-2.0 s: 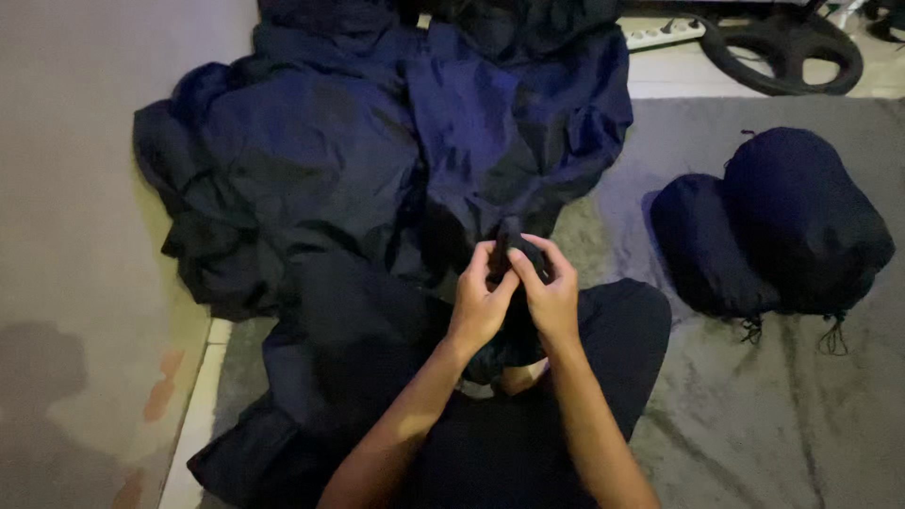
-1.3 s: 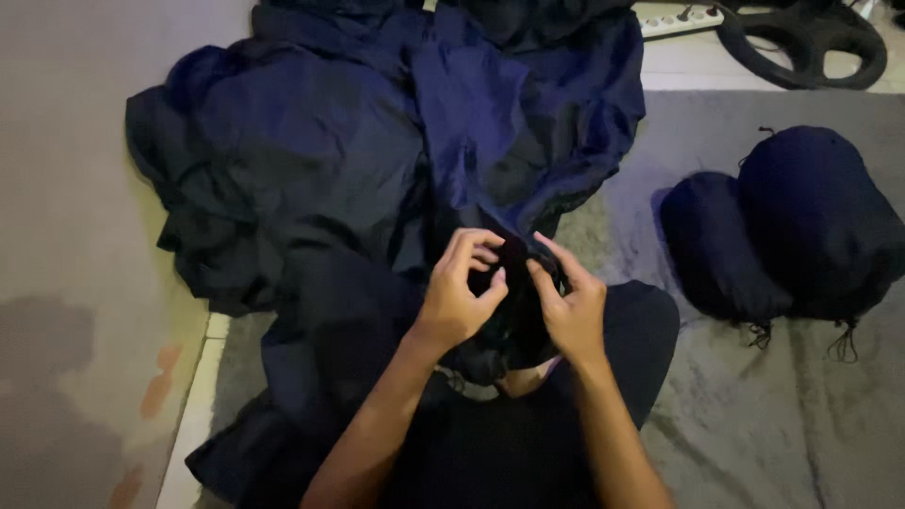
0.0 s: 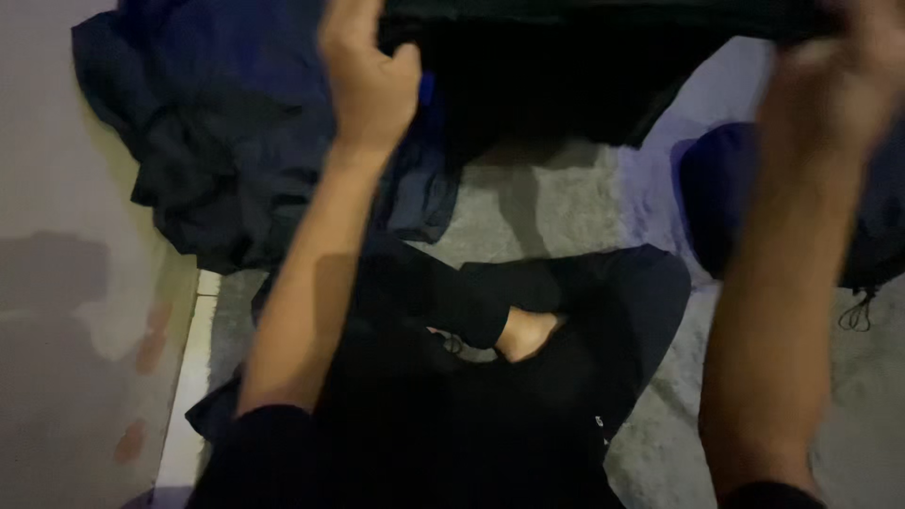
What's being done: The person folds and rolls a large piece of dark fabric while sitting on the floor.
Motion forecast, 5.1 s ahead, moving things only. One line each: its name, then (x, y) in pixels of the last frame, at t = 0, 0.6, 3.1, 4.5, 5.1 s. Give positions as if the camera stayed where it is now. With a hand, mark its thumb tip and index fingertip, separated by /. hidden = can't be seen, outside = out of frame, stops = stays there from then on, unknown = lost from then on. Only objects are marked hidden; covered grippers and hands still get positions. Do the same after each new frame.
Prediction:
dark navy fabric sheet: (580, 57) (510, 185) (543, 130) (557, 133) (540, 135)
left hand: (403, 61)/(406, 1) (410, 377)/(406, 359) (535, 334)/(552, 337) (494, 93)/(490, 97) (479, 127)/(471, 155)

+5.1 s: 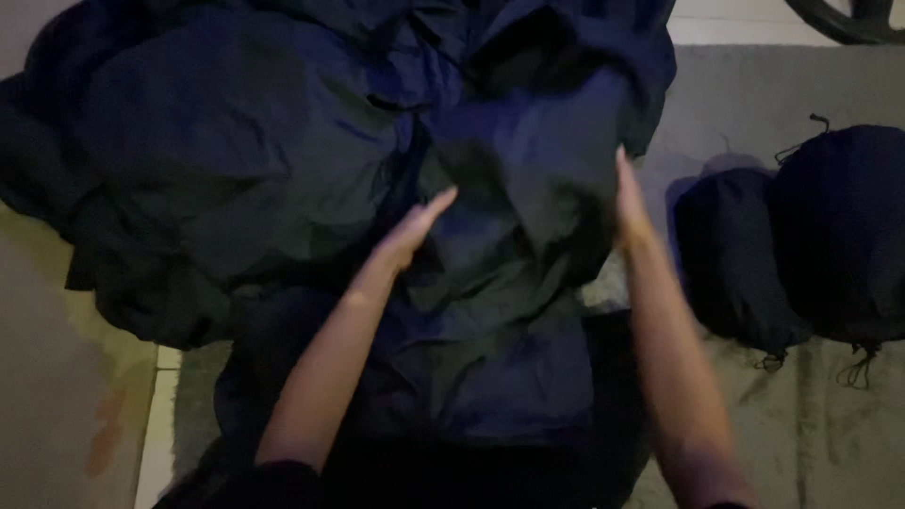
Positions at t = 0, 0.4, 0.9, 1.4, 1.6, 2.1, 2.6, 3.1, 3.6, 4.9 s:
dark navy fabric sheet: (530, 198) (537, 206) (523, 222) (537, 232) (550, 247) (544, 217) (668, 110) (520, 187) (530, 203) (555, 149)
left hand: (463, 191)/(456, 209) (453, 155)/(455, 169) (445, 187)/(435, 191) (451, 224)/(440, 201) (425, 379)/(426, 319) (462, 226)/(409, 203) (425, 84)/(445, 56) (433, 363)/(421, 349) (467, 238)/(436, 225) (468, 254)/(446, 246)
right hand: (619, 141)/(599, 164) (653, 143)/(636, 139) (610, 176)/(624, 181) (611, 226)/(632, 210) (635, 367)/(687, 328) (628, 253)/(623, 246) outside (580, 356)/(603, 344) (543, 235)/(590, 193) (617, 132)/(623, 148)

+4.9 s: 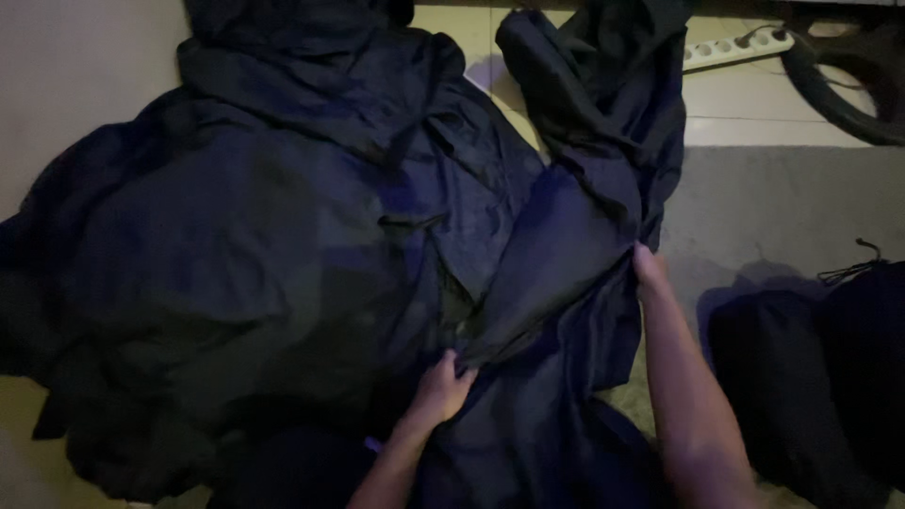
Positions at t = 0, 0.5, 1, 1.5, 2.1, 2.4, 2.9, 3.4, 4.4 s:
dark navy fabric sheet: (573, 262) (578, 227) (590, 192) (581, 215) (561, 271) (557, 325) (574, 293) (572, 283) (552, 219)
left hand: (481, 374)/(457, 359) (507, 398)/(481, 363) unknown
right hand: (637, 245)/(644, 257) (517, 151)/(562, 94) (657, 68)/(670, 54) (631, 141)/(687, 156) (668, 208)/(646, 238) (600, 314)/(601, 324) (633, 264)/(618, 268) (676, 149)/(703, 130) (629, 81)/(663, 95)

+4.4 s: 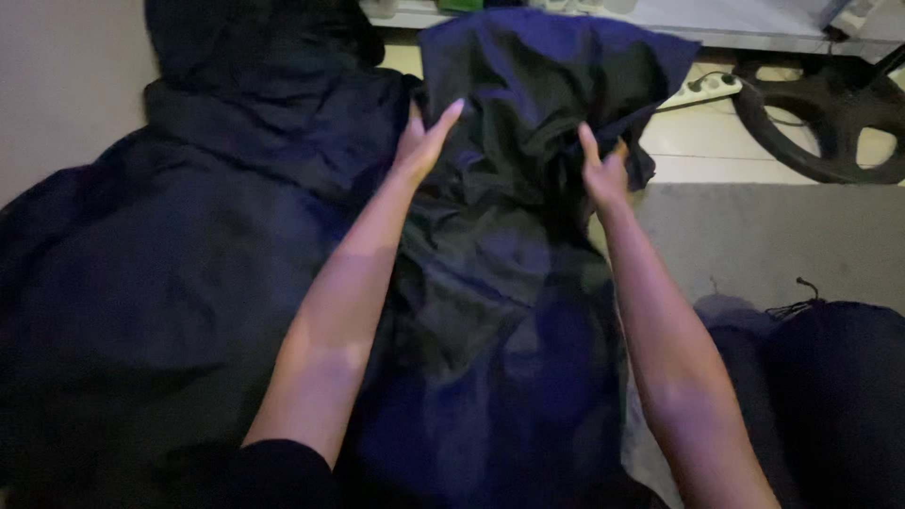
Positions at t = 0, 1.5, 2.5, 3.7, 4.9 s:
dark navy fabric sheet: (509, 254) (505, 256) (517, 302) (521, 290) (521, 290)
left hand: (474, 94)/(427, 88) (425, 364)/(409, 364) (425, 433)/(411, 398) (423, 427)/(424, 419) (427, 421)/(422, 412)
right hand: (577, 125)/(612, 136) (538, 383)/(564, 371) (558, 419)/(588, 421) (547, 451)/(547, 419) (515, 471)/(513, 446)

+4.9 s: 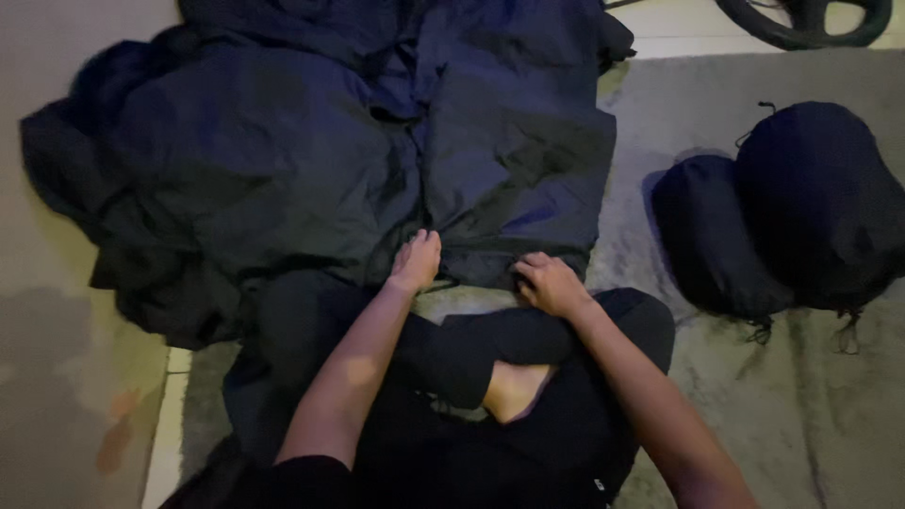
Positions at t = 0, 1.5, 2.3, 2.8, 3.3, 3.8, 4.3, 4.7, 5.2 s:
left hand: (443, 256)/(438, 252) (464, 293)/(475, 256) (467, 267)/(460, 260) (470, 262)/(456, 272) (496, 318)/(518, 273) (480, 298)/(470, 263) (464, 291)/(465, 263) (465, 263)/(455, 248) (469, 278)/(475, 244)
right hand: (519, 293)/(517, 277) (522, 301)/(517, 265) (530, 264)/(543, 267) (522, 269)/(532, 254) (512, 303)/(524, 275) (556, 287)/(564, 280) (525, 310)/(527, 260) (538, 299)/(555, 251) (554, 293)/(562, 254)

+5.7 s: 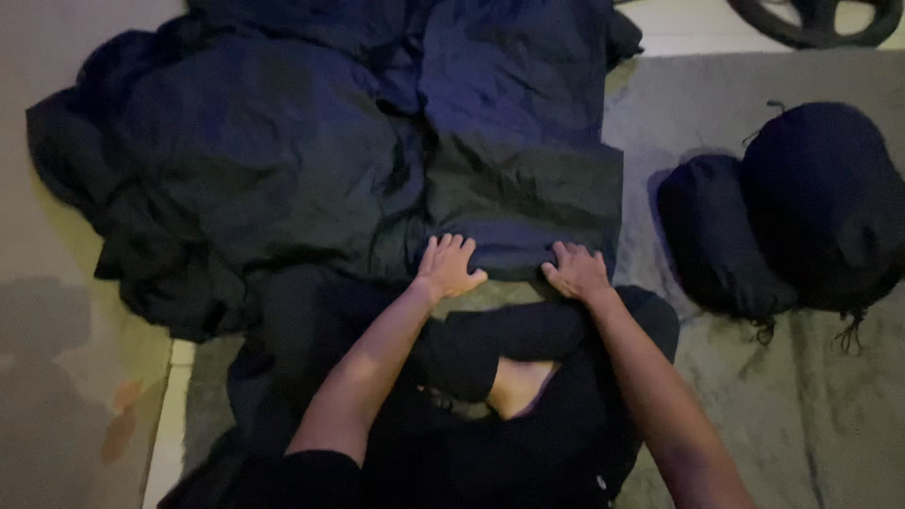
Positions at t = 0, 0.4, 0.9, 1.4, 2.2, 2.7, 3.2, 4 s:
left hand: (491, 279)/(475, 247) (478, 261)/(469, 255) (489, 293)/(493, 252) (465, 294)/(457, 263) (482, 285)/(478, 237) (495, 276)/(485, 254) (479, 288)/(470, 245) (469, 283)/(446, 247)
right hand: (541, 270)/(553, 255) (532, 278)/(539, 240) (523, 298)/(537, 255) (544, 308)/(559, 265) (534, 288)/(545, 252) (521, 297)/(526, 252) (526, 298)/(545, 252) (508, 287)/(547, 253)

